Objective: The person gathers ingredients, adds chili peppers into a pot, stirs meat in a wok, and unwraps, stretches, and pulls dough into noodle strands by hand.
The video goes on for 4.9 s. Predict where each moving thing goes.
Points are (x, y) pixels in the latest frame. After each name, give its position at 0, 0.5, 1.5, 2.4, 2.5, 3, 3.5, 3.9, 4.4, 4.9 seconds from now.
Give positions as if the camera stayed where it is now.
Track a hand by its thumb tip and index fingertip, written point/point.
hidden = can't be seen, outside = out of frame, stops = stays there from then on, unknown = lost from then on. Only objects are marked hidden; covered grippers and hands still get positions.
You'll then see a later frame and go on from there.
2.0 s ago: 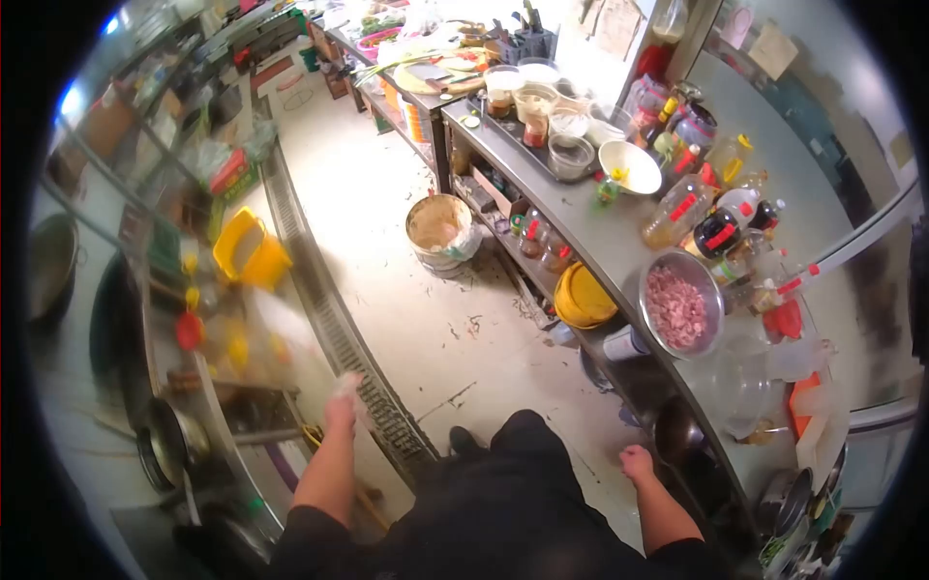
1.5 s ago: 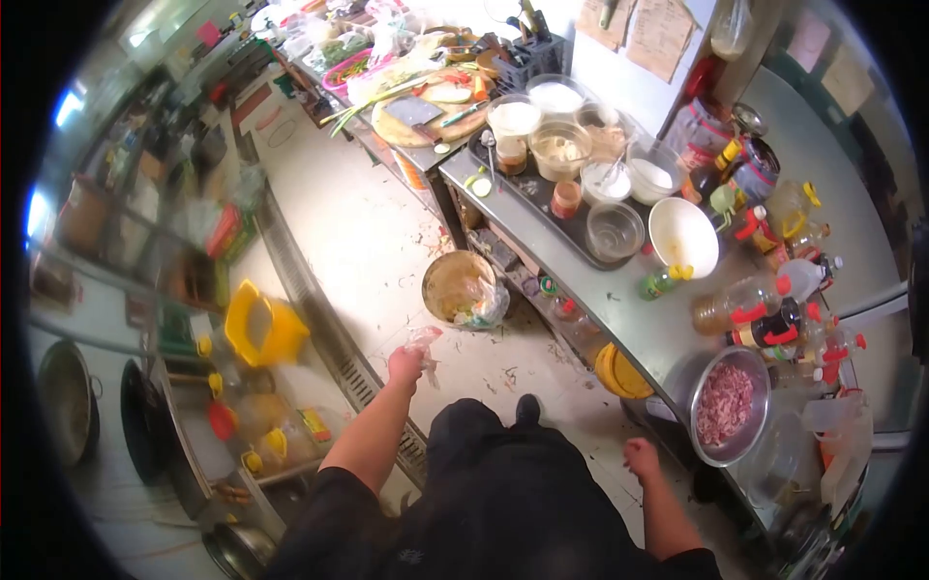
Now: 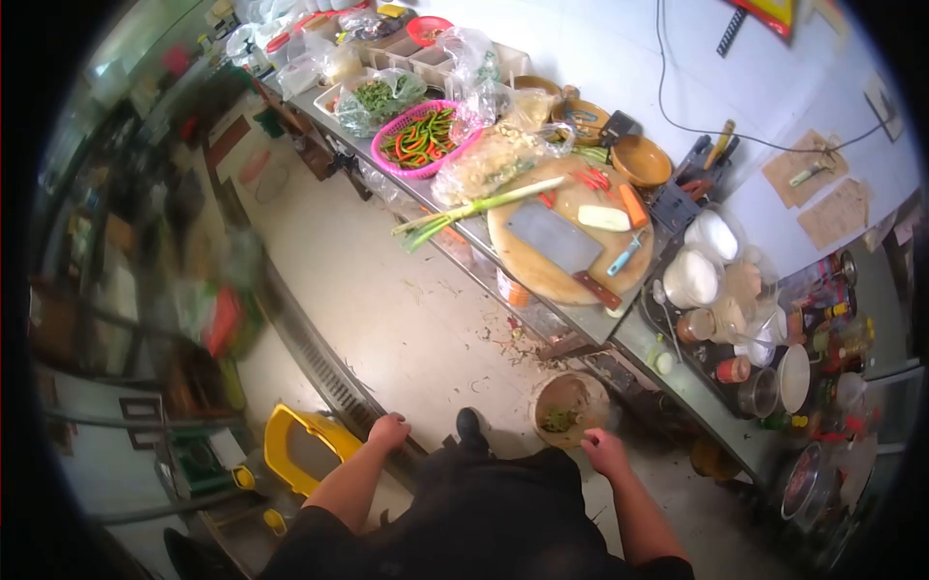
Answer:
clear bag of peeled garlic: (491, 161) (491, 161) (487, 127) (425, 117) (421, 121) (423, 121) (413, 132) stops
clear plastic bag with green print: (473, 75) (473, 75) (473, 75) (473, 75) (473, 75) (482, 58) (416, 30) (398, 58) (389, 46) (389, 46)
pink basket of chili peppers: (424, 139) (424, 139) (424, 139) (424, 139) (424, 139) (424, 139) (424, 139) (425, 140) (413, 134) (438, 166)
left hand: (408, 428)/(402, 420) (431, 254)/(424, 230) (478, 113)/(485, 110) (401, 135)/(407, 110) (393, 136)/(398, 114) (384, 127)/(391, 102) (404, 64)/(406, 54) (378, 86)/(375, 66) (364, 89)/(360, 77) (434, 103)/(437, 101)
right hand: (586, 442)/(590, 434) (528, 301)/(534, 290) (466, 130)/(473, 126) (401, 86)/(413, 78) (396, 96)/(406, 90) (477, 65)/(485, 65) (383, 40)/(388, 29) (456, 168)/(476, 169) (419, 153)/(438, 154) (459, 188)/(461, 188)

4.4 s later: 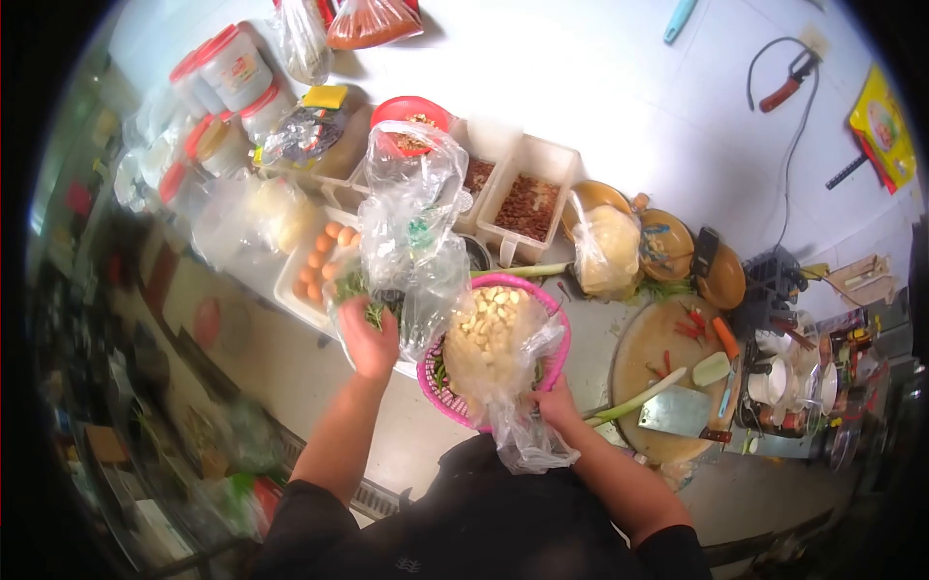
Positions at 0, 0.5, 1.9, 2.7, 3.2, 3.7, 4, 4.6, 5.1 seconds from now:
pink basket of chili peppers: (493, 352) (531, 371) (508, 344) (506, 356) stops
leek with bushy green top: (523, 271) (523, 274) (496, 178) (346, 267) (344, 280) (355, 258) (402, 228) (323, 299) (387, 444)
small steel bowl: (473, 257) (473, 257) (473, 257) (469, 253) (494, 263) (617, 272) (747, 381) stops
left hand: (395, 319)/(376, 300) (494, 284)/(494, 276) (455, 180)/(458, 170) (376, 267)/(371, 260) (371, 282)/(372, 271) (359, 251)/(363, 242) (384, 218)/(398, 208) (284, 308)/(291, 284) (387, 451)/(381, 458)
right hand: (527, 391)/(543, 374) (577, 399)/(576, 396) (579, 365)/(576, 360) (489, 279)/(489, 265) (473, 253)/(480, 247) (645, 292)/(651, 278) (741, 394)/(736, 393) (697, 371)/(701, 365) (592, 252)/(597, 237)

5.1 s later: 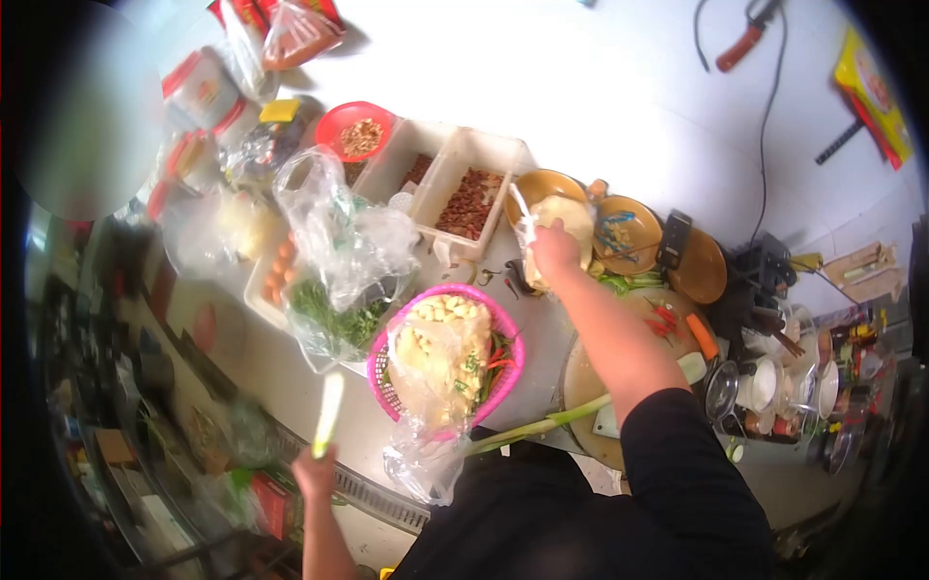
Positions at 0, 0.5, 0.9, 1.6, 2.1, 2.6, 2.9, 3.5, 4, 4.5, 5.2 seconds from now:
pink basket of chili peppers: (446, 360) (446, 360) (446, 360) (438, 347) (448, 335) stops
leek with bushy green top: (322, 439) (366, 372) (374, 372) (349, 395) (462, 304) (372, 295) (371, 297) (423, 296) stops
long slender leek: (555, 422) (555, 422) (555, 422) (555, 422) (555, 422) (551, 414) (457, 355) stops
knotted bag of pale yellow food: (559, 238) (615, 268) (613, 358) (421, 279) stops
peeled pale green cucumber piece: (691, 367) (691, 367) (691, 367) (691, 367) (691, 367) (691, 367) (691, 367) (691, 367) (691, 369) (595, 316) (486, 319)
cleaver with wooden handle: (610, 422) (610, 422) (610, 422) (610, 422) (610, 422) (610, 422) (610, 422) (610, 422) (610, 422) (610, 422) (650, 418)
left hand: (327, 445)/(323, 451) (386, 380)/(381, 387) (389, 372)/(391, 377) (350, 419)/(341, 411) (451, 327)/(446, 316) (370, 337)/(351, 320) (352, 351)/(341, 336) (484, 364)/(490, 331) (686, 394)/(690, 360) (599, 344)/(595, 308) (488, 344)/(478, 304)
right hand: (535, 248)/(541, 231) (665, 231)/(653, 239) (644, 316)/(637, 322) (473, 332)/(477, 303) (576, 458)/(587, 441) (575, 418)/(576, 407) (481, 376)/(479, 345) (633, 484)/(643, 469) (673, 458)/(679, 441) (673, 466)/(680, 444) (667, 454)/(678, 436)

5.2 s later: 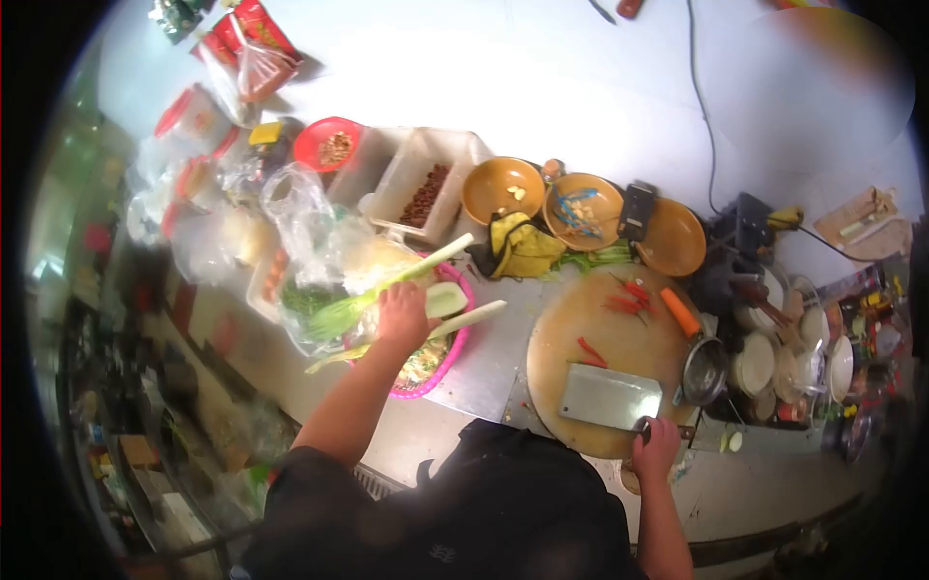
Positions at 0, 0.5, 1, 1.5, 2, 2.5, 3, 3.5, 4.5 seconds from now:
cleaver with wooden handle: (613, 399) (615, 413) (628, 424) (623, 422) (623, 423) (622, 425) (623, 426) (622, 425) (633, 346)
bunch of red chili peppers: (630, 299) (630, 299) (630, 299) (633, 302) (641, 298) (638, 320) (622, 325) (638, 327) (550, 307)
left hand: (435, 322)/(423, 285) (580, 366)/(590, 352) (615, 335)/(618, 331) (620, 329)/(622, 324) (627, 345)/(638, 325) (636, 329)/(646, 316) (631, 311)/(627, 305) (635, 331)/(635, 320) (550, 313)/(558, 312)
right hand: (641, 440)/(651, 420) (647, 460)/(653, 438) (627, 464)/(639, 444) (622, 485)/(644, 456) (629, 486)/(648, 457) (623, 488)/(643, 461) (623, 489)/(644, 462) (618, 490)/(640, 463) (614, 416)/(641, 392)

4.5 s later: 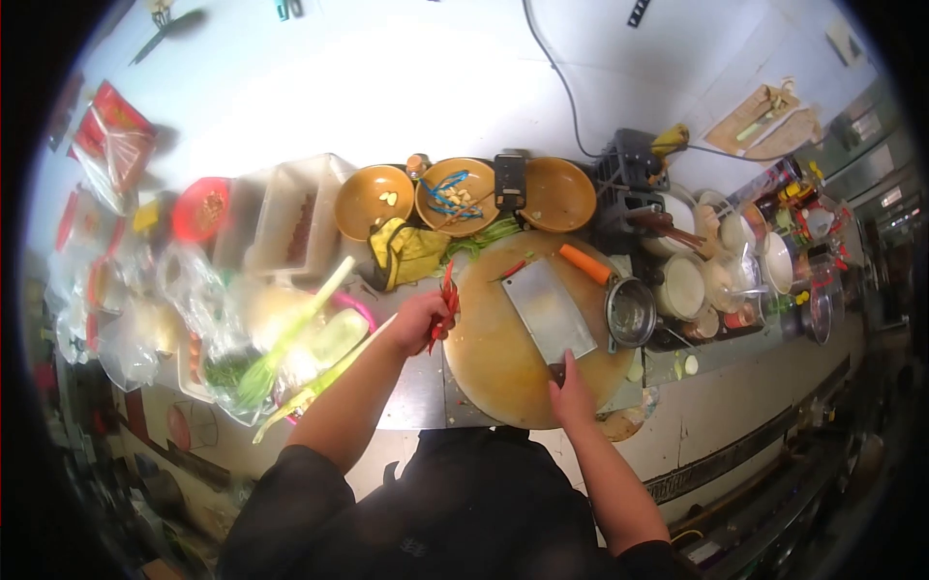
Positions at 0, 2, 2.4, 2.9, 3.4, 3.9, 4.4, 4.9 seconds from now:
bunch of red chili peppers: (446, 304) (823, 425) (849, 376) (868, 359) (875, 334) (883, 336) (884, 330) (891, 353)
left hand: (446, 311)/(454, 307) (837, 426)/(834, 432) (859, 377)/(857, 381) (876, 358)/(875, 361) (881, 336)/(880, 337) (889, 338)/(888, 340) (888, 332)/(888, 333) (895, 354)/(895, 355)
right hand: (552, 385)/(571, 354) (701, 536)/(698, 538) (817, 445)/(813, 446) (821, 434)/(819, 434) (861, 383)/(860, 383) (864, 377)/(862, 379) (877, 365)/(876, 367) (881, 372)/(880, 374)

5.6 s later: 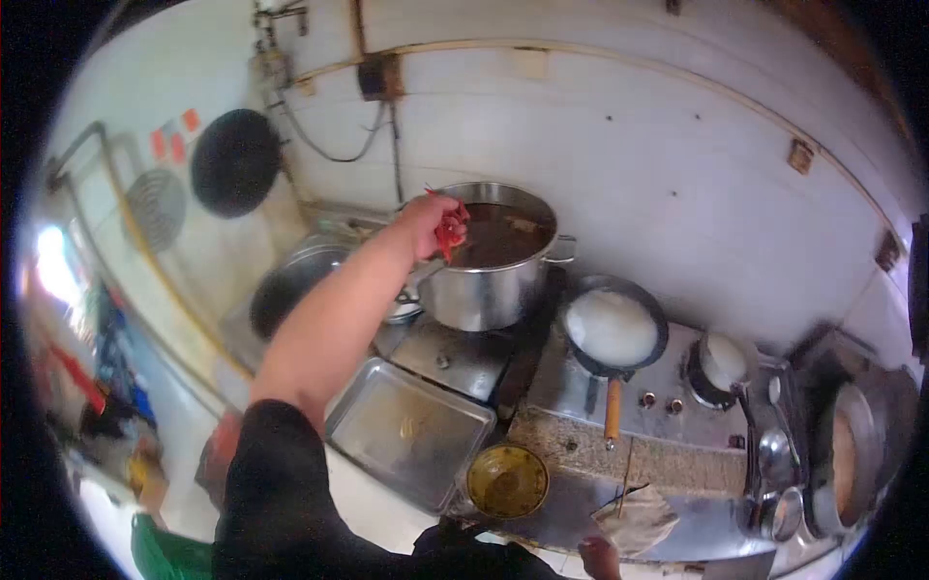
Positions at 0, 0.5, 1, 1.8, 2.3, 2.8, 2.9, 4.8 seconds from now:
bunch of red chili peppers: (449, 231) (481, 212) (481, 212) hidden hidden hidden hidden hidden
left hand: (455, 206)/(462, 207) (347, 204)/(354, 200) (447, 365)/(440, 350) (444, 381)/(438, 366) outside outside outside unknown
right hand: (574, 549)/(581, 541) outside outside outside outside outside outside unknown

